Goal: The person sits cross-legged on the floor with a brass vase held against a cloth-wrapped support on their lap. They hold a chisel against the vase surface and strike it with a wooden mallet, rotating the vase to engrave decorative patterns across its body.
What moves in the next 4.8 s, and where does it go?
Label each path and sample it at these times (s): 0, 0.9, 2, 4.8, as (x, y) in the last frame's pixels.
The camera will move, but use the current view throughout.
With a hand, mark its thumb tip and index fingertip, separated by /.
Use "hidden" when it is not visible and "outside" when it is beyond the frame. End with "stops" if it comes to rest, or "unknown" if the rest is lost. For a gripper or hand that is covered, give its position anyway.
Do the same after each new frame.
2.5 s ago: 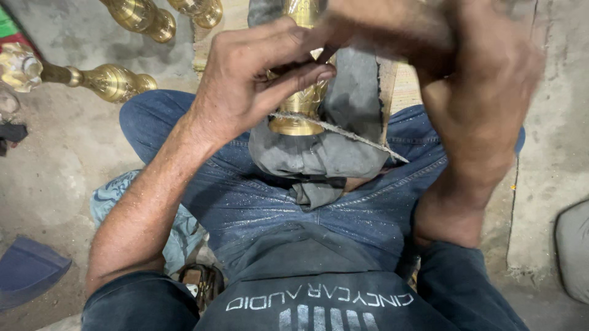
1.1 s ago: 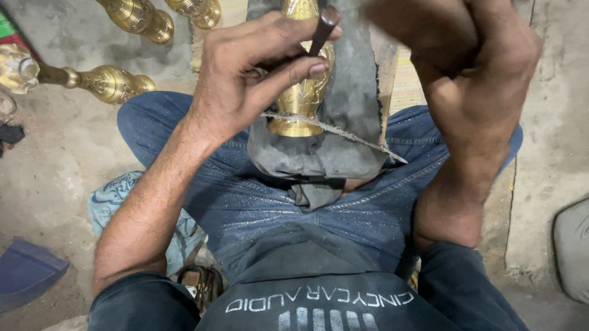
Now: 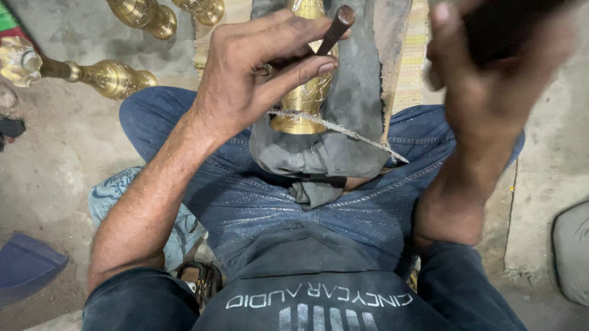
dark metal chisel: (331, 37) (324, 46) (257, 1) (318, 13)
wooden mallet: (506, 28) (406, 29) (375, 20) hidden
left hand: (323, 69)/(325, 30) (323, 70)/(324, 31) (279, 24)/outside (326, 42)/outside
right hand: (451, 37)/(473, 9) (438, 41)/(463, 24) (403, 52)/(424, 21) unknown

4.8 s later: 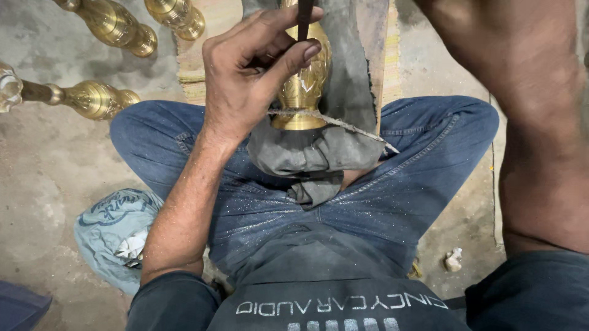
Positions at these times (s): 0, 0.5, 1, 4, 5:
dark metal chisel: (304, 26) (303, 26) (304, 24) (322, 16) (326, 5)
left hand: (312, 49)/(305, 15) (310, 52)/(305, 16) (310, 51)/(304, 12) (333, 30)/outside (337, 32)/outside

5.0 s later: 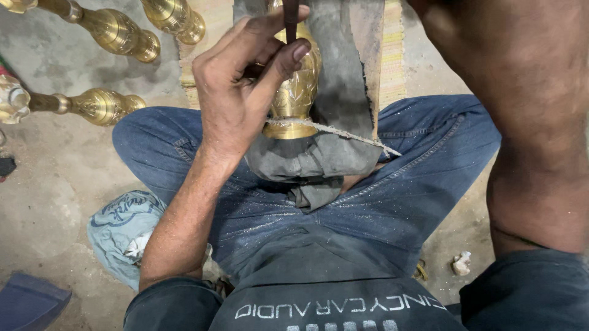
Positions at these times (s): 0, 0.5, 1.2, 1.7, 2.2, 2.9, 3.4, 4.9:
dark metal chisel: (291, 26) (293, 30) (296, 32) (295, 33) (298, 27) (293, 40) (185, 50) outside
wooden mallet: hidden hidden (357, 2) outside (426, 3) (354, 6) (293, 1) outside
engraved brass vase: (294, 79) (294, 79) (294, 79) (294, 79) (294, 79) (294, 79) (284, 61) (305, 48)
left hand: (304, 51)/(294, 18) (306, 52)/(295, 19) (305, 56)/(295, 25) (306, 57)/(294, 23) (307, 60)/(292, 21) (296, 61)/(283, 30) (201, 55)/(188, 29) (329, 5)/outside

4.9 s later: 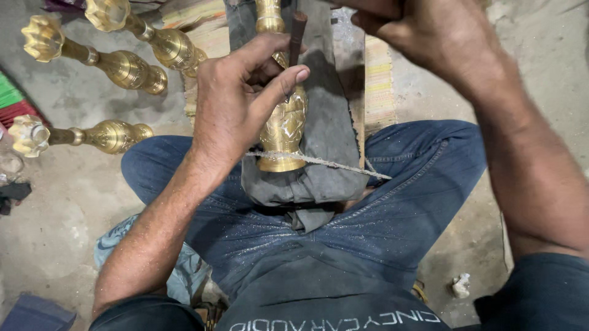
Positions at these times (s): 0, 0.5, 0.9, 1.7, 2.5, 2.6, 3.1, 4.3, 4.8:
wooden mallet: (373, 6) (343, 11) (352, 9) (355, 15) (390, 21) (391, 20) (394, 15) hidden hidden
left hand: (301, 73)/(291, 42) (302, 77)/(286, 67) (302, 72)/(294, 46) (304, 75)/(298, 47) (304, 70)/(294, 47) (306, 71)/(297, 45) (307, 71)/(299, 43) (305, 69)/(295, 39) (302, 64)/(295, 37)
right hand: (367, 21)/(378, 7) (382, 26)/(390, 20) (376, 20)/(383, 26) (372, 22)/(385, 30) (378, 31)/(383, 21) (383, 28)/(392, 19) (377, 25)/(386, 27) (382, 23)/(391, 23) unknown

